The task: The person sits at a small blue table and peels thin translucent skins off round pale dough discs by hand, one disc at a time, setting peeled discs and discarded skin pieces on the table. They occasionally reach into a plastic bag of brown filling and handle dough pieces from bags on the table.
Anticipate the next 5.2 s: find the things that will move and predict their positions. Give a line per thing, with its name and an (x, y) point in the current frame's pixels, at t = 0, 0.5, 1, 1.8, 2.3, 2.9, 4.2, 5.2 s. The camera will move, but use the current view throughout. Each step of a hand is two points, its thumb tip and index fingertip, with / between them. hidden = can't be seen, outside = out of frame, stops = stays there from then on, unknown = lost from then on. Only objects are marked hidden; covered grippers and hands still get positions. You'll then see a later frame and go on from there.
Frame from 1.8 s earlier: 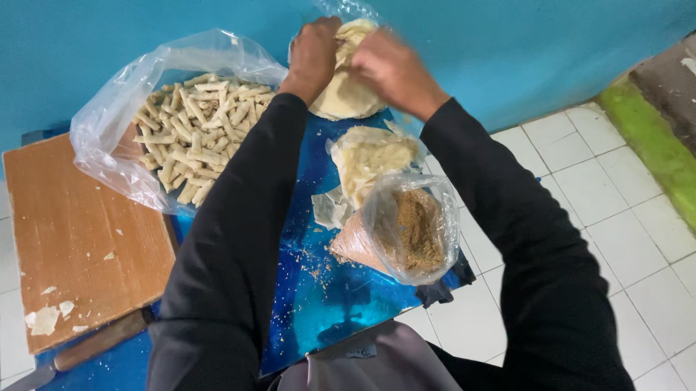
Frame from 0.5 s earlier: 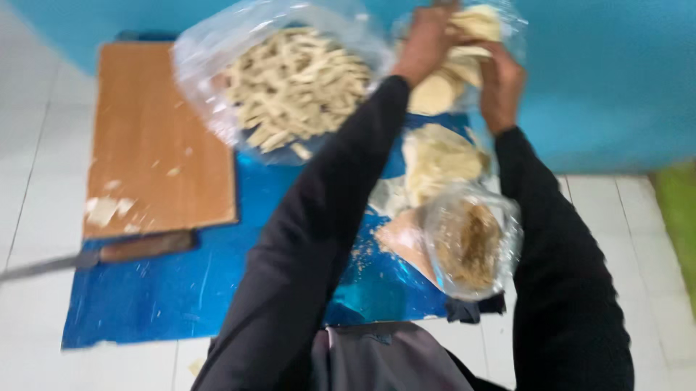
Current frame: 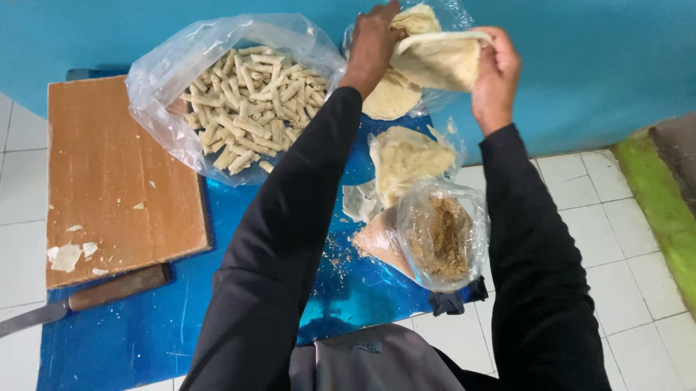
stack of round pale dough wrappers: (440, 61) (505, 86) (578, 115) (613, 164) (489, 285) outside outside outside
clear plastic bag of round wrappers: hidden (395, 93) (389, 107) (494, 174) stops

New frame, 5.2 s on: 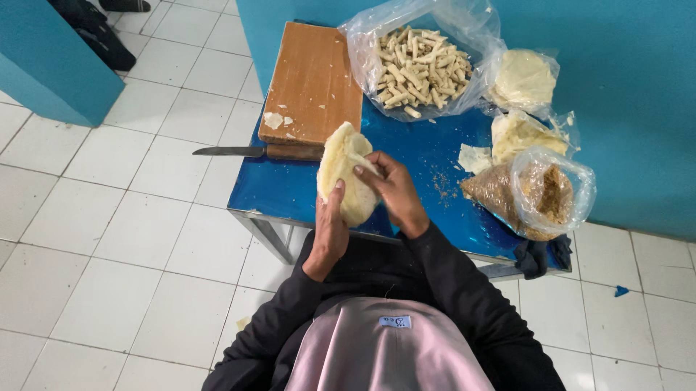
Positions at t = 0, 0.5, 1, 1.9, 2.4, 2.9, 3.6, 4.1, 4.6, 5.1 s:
stack of round pale dough wrappers: (346, 174) (337, 181) (310, 183) (327, 196) (337, 201) (345, 200) (346, 195) (352, 195) (347, 203) (347, 204)
thin translucent dough wrapper: (357, 168) (366, 185) (400, 181) (401, 217) stops
left hand: (338, 182)/(342, 162) (315, 187)/(326, 171) (263, 195)/(285, 167) (284, 214)/(317, 185) (315, 215)/(344, 191) (346, 227)/(341, 194) (334, 213)/(343, 190) (349, 214)/(356, 197) (341, 216)/(358, 197) (333, 215)/(329, 185)
right hand: (350, 163)/(351, 160) (381, 163)/(364, 155) (432, 151)/(421, 143) (364, 232)/(366, 207) (346, 234)/(350, 224) (357, 228)/(352, 225) (358, 212)/(353, 214) (360, 210)/(357, 215) (354, 222)/(348, 218) (342, 215)/(338, 206)

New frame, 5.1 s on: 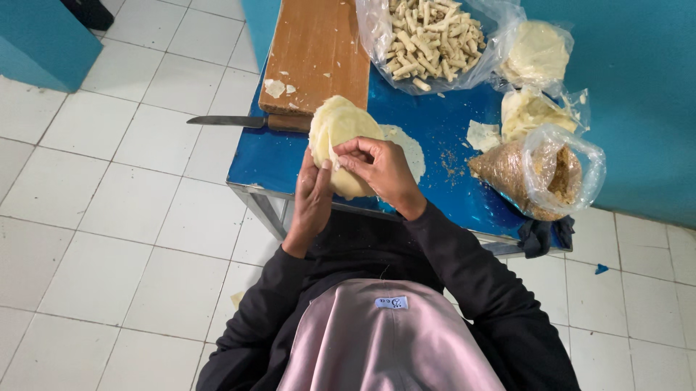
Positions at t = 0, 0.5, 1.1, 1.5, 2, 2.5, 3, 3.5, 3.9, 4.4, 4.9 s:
stack of round pale dough wrappers: (344, 146) (326, 151) (328, 146) (334, 149) (326, 153) (300, 166) (289, 174) (300, 170) (298, 174) (307, 174) (314, 180)
thin translucent dough wrapper: hidden hidden (335, 149) (344, 152) (358, 161) (415, 147) (386, 147) (389, 159) stops
thin translucent dough wrapper: hidden hidden hidden hidden hidden hidden hidden hidden (310, 184) (317, 180) (336, 184)
left hand: (330, 156)/(326, 127) (314, 155)/(308, 156) (309, 147)/(303, 147) (323, 134)/(319, 118) (294, 149)/(301, 131) (254, 161)/(276, 144) (238, 179)/(264, 156) (259, 182)/(287, 162) (285, 187)/(292, 167) (297, 186)/(300, 168) (287, 177)/(301, 161)
right hand: (339, 158)/(334, 150) (315, 153)/(310, 147) (322, 144)/(336, 142) (342, 135)/(337, 132) (383, 141)/(370, 134) (454, 122)/(444, 114) (386, 182)/(370, 162) (331, 193)/(330, 166) (314, 174)/(314, 171) (333, 171)/(320, 162) (358, 169)/(353, 170)

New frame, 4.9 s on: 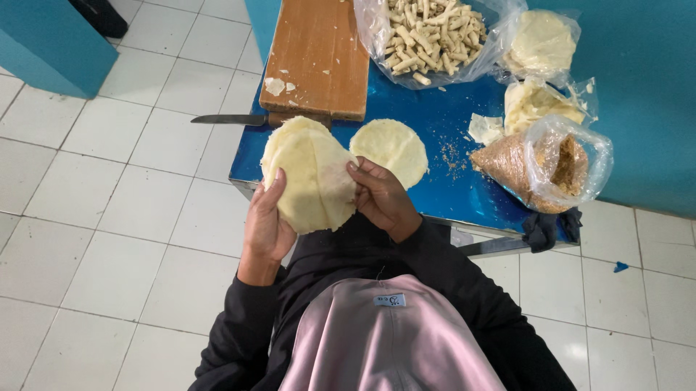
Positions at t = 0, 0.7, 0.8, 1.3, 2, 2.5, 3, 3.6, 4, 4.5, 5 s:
stack of round pale dough wrappers: (304, 174) (292, 181) (292, 180) (294, 181) (304, 178) (309, 180) (309, 179) (313, 179) (316, 177) (318, 179) (312, 179)
thin translucent dough wrapper: (328, 177) (440, 117) (434, 106) (382, 145) (390, 155) stops
thin translucent dough wrapper: hidden hidden hidden hidden (313, 188) (321, 192) (320, 191) (322, 189) (325, 189) (328, 185) (325, 178)
left hand: (276, 171)/(292, 154) (241, 183)/(272, 161) (236, 186)/(271, 163) (253, 191)/(276, 172) (284, 191)/(278, 167) (306, 190)/(289, 166) (309, 189)/(291, 166) (310, 195)/(294, 165) (307, 193)/(300, 169) (311, 195)/(293, 169) (288, 184)/(291, 166)
right hand: (351, 162)/(346, 162) (444, 108)/(439, 103) (427, 117)/(420, 108) (378, 177)/(367, 164) (310, 190)/(310, 186) (326, 178)/(319, 183) (327, 180)/(317, 181) (321, 186)/(316, 190) (325, 184)/(321, 190) (333, 174)/(329, 173) (341, 162)/(338, 166)

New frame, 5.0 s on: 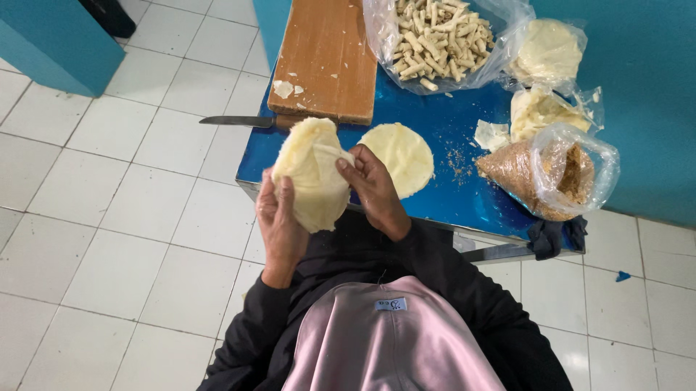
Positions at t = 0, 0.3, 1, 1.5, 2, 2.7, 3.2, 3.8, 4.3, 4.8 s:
stack of round pale dough wrappers: (311, 175) (300, 172) (301, 184) (292, 186) (299, 180) (307, 181) (312, 178) (314, 176) (315, 189) (308, 176)
thin translucent dough wrapper: (324, 175) (322, 174) (398, 172) (390, 148) stops
thin translucent dough wrapper: hidden hidden hidden hidden hidden (315, 189) (319, 187) (329, 177) (332, 187) (394, 170)
left hand: (287, 179)/(290, 161) (268, 168)/(274, 151) (253, 178)/(272, 163) (245, 197)/(265, 173) (258, 192)/(282, 171) (302, 194)/(294, 172) (311, 194)/(298, 170) (314, 190)/(310, 167) (288, 187)/(297, 169) (268, 180)/(286, 163)
right hand: (341, 159)/(338, 163) (342, 157)/(329, 155) (444, 152)/(438, 148) (384, 179)/(375, 165) (363, 190)/(362, 176) (314, 190)/(312, 190) (318, 192)/(313, 189) (334, 179)/(329, 169) (356, 176)/(341, 168) (433, 157)/(425, 145)

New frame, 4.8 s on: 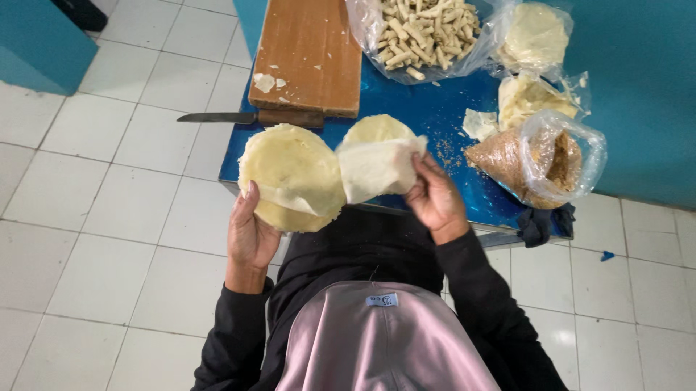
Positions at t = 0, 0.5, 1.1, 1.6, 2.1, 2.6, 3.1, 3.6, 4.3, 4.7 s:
stack of round pale dough wrappers: (290, 178) (278, 177) (287, 171) (294, 179) (297, 183) (281, 180) (282, 179) (295, 176) (302, 174) (310, 173)
thin translucent dough wrapper: (380, 168) (379, 146) (381, 149) (381, 149) (381, 149) (381, 149) hidden hidden hidden hidden
thin translucent dough wrapper: hidden hidden hidden (300, 174) (323, 175) (431, 93) (378, 145) (383, 151) stops
left hand: (248, 184)/(267, 165) (237, 183)/(257, 167) (251, 182)/(268, 164) (274, 188)/(282, 168) (263, 182)/(275, 165) (229, 185)/(257, 164) (238, 192)/(259, 171) (262, 190)/(278, 166) (287, 190)/(288, 162) (298, 192)/(303, 167)
right hand: (417, 155)/(410, 142) (375, 162)/(363, 152) (326, 196)/(325, 163) (313, 180)/(307, 173) (349, 170)/(336, 163) (425, 114)/(418, 100) (374, 172)/(364, 159) (332, 202)/(331, 163) (304, 195)/(305, 188) (312, 187)/(313, 188)

